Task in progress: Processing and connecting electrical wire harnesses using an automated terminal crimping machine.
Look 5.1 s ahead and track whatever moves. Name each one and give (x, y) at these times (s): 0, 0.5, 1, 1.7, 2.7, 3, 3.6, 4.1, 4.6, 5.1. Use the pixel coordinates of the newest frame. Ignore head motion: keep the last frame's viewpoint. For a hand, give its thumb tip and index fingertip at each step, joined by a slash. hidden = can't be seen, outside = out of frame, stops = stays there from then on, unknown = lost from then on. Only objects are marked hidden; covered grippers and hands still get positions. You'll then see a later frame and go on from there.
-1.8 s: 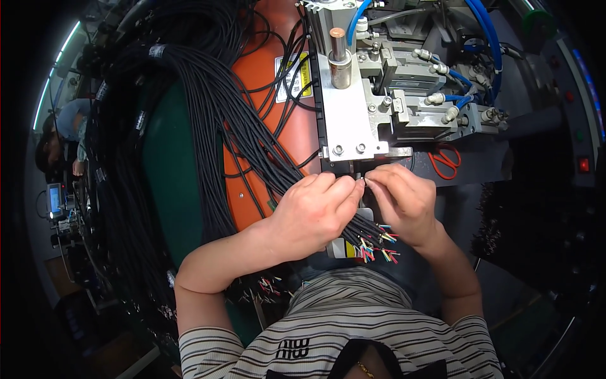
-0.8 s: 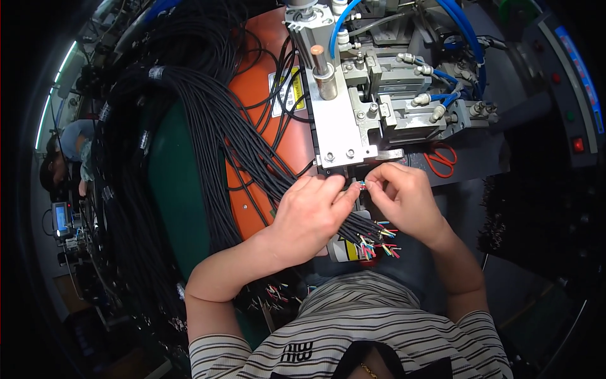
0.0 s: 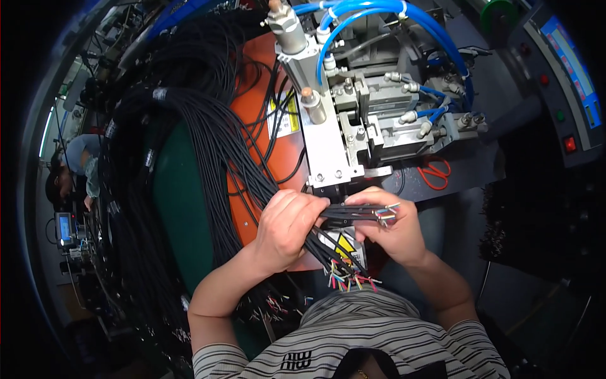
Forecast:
bundle of black cables with colored wire ends: (246, 174) (251, 176) (254, 177) (254, 176) (257, 184) (257, 184) (259, 185) (247, 183) stops
black cable with colored wires: hidden (355, 205) (352, 215) (348, 211) (345, 204) (345, 206) (345, 203) (337, 205) hidden hidden
left hand: (322, 218)/(327, 199) (341, 222)/(339, 204) (343, 229)/(346, 214) (344, 222)/(344, 213) (333, 234)/(347, 206) (337, 233)/(351, 206) (338, 230)/(347, 205) (306, 229)/(318, 208) (336, 228)/(338, 208) (339, 222)/(337, 209)
right hand: (353, 223)/(346, 206) (355, 210)/(349, 197) (358, 218)/(355, 207) (362, 208)/(350, 204) (361, 207)/(362, 204) (360, 208)/(362, 205) (363, 203)/(363, 201) (366, 205)/(364, 198) (359, 222)/(351, 205) (355, 227)/(346, 213)

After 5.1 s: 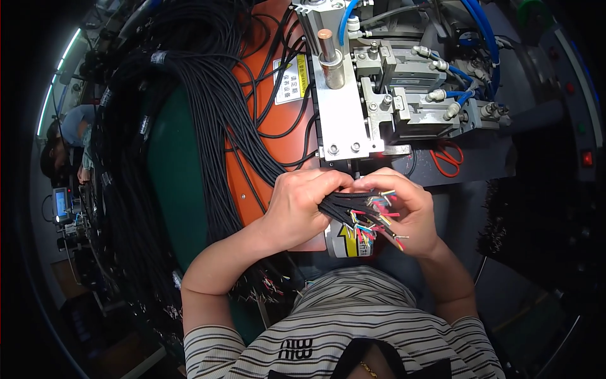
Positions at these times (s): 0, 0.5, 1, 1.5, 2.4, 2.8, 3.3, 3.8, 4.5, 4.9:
bundle of black cables with colored wire ends: (252, 150) (254, 150) (255, 151) (256, 149) (258, 153) (260, 156) (246, 144) (244, 141) (252, 149) (254, 154)
black cable with colored wires: hidden (363, 184) (360, 187) (360, 191) (356, 182) (356, 181) (346, 181) hidden hidden hidden
left hand: (347, 200)/(347, 185) (348, 197)/(351, 183) (351, 201)/(349, 185) (348, 217)/(349, 192) (338, 212)/(355, 180) (344, 211)/(364, 183) (310, 200)/(331, 181) (333, 204)/(337, 180) (348, 203)/(347, 186) (347, 207)/(349, 185)
right hand: (364, 207)/(356, 190) (379, 182)/(365, 170) (373, 189)/(363, 177) (374, 191)/(360, 182) (375, 186)/(378, 187) (373, 186)/(377, 182) (370, 178)/(373, 178) (367, 202)/(359, 190) (370, 191)/(360, 179) (364, 189)/(358, 182)

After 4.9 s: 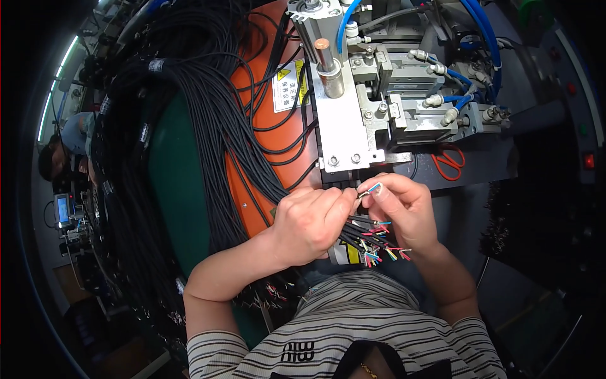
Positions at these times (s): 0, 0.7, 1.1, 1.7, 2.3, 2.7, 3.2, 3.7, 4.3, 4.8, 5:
bundle of black cables with colored wire ends: (254, 163) (254, 163) (256, 165) (257, 167) (240, 150) (243, 156) (250, 160) (252, 160) (253, 164) stops
black cable with colored wires: (362, 194) (359, 197) (357, 188) (358, 187) (341, 180) hidden hidden hidden hidden hidden hidden
black cable with colored wires: hidden hidden hidden hidden hidden (350, 202) (359, 194) (357, 194) (357, 189) stops
left hand: (348, 214)/(350, 193) (348, 228)/(356, 196) (338, 214)/(354, 184) (346, 217)/(362, 189) (306, 208)/(321, 187) (340, 215)/(344, 199) (347, 203)/(348, 192) (346, 205)/(349, 195) (344, 218)/(352, 185) (334, 222)/(354, 186) (343, 224)/(358, 186)
right hand: (365, 196)/(359, 190) (369, 196)/(371, 191) (374, 191)/(376, 187) (375, 190)/(375, 185) (381, 185)/(381, 176) (361, 203)/(357, 195) (366, 195)/(361, 178) (371, 197)/(357, 186) (375, 187)/(379, 188) (373, 190)/(375, 187) (372, 190)/(374, 186)

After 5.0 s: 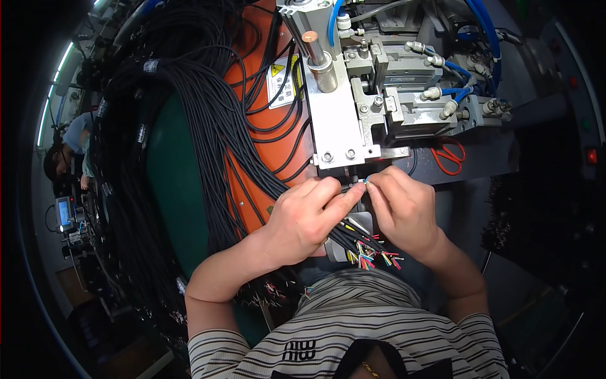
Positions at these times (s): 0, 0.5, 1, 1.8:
bundle of black cables with colored wire ends: (250, 163) (252, 161) (237, 159) (233, 151)
left hand: (341, 221)/(356, 183) (342, 215)/(364, 180) (315, 214)/(327, 192) (338, 216)/(340, 197)
right hand: (370, 187)/(372, 183) (376, 183)/(376, 180) (373, 184)/(377, 183) (364, 205)/(355, 196)

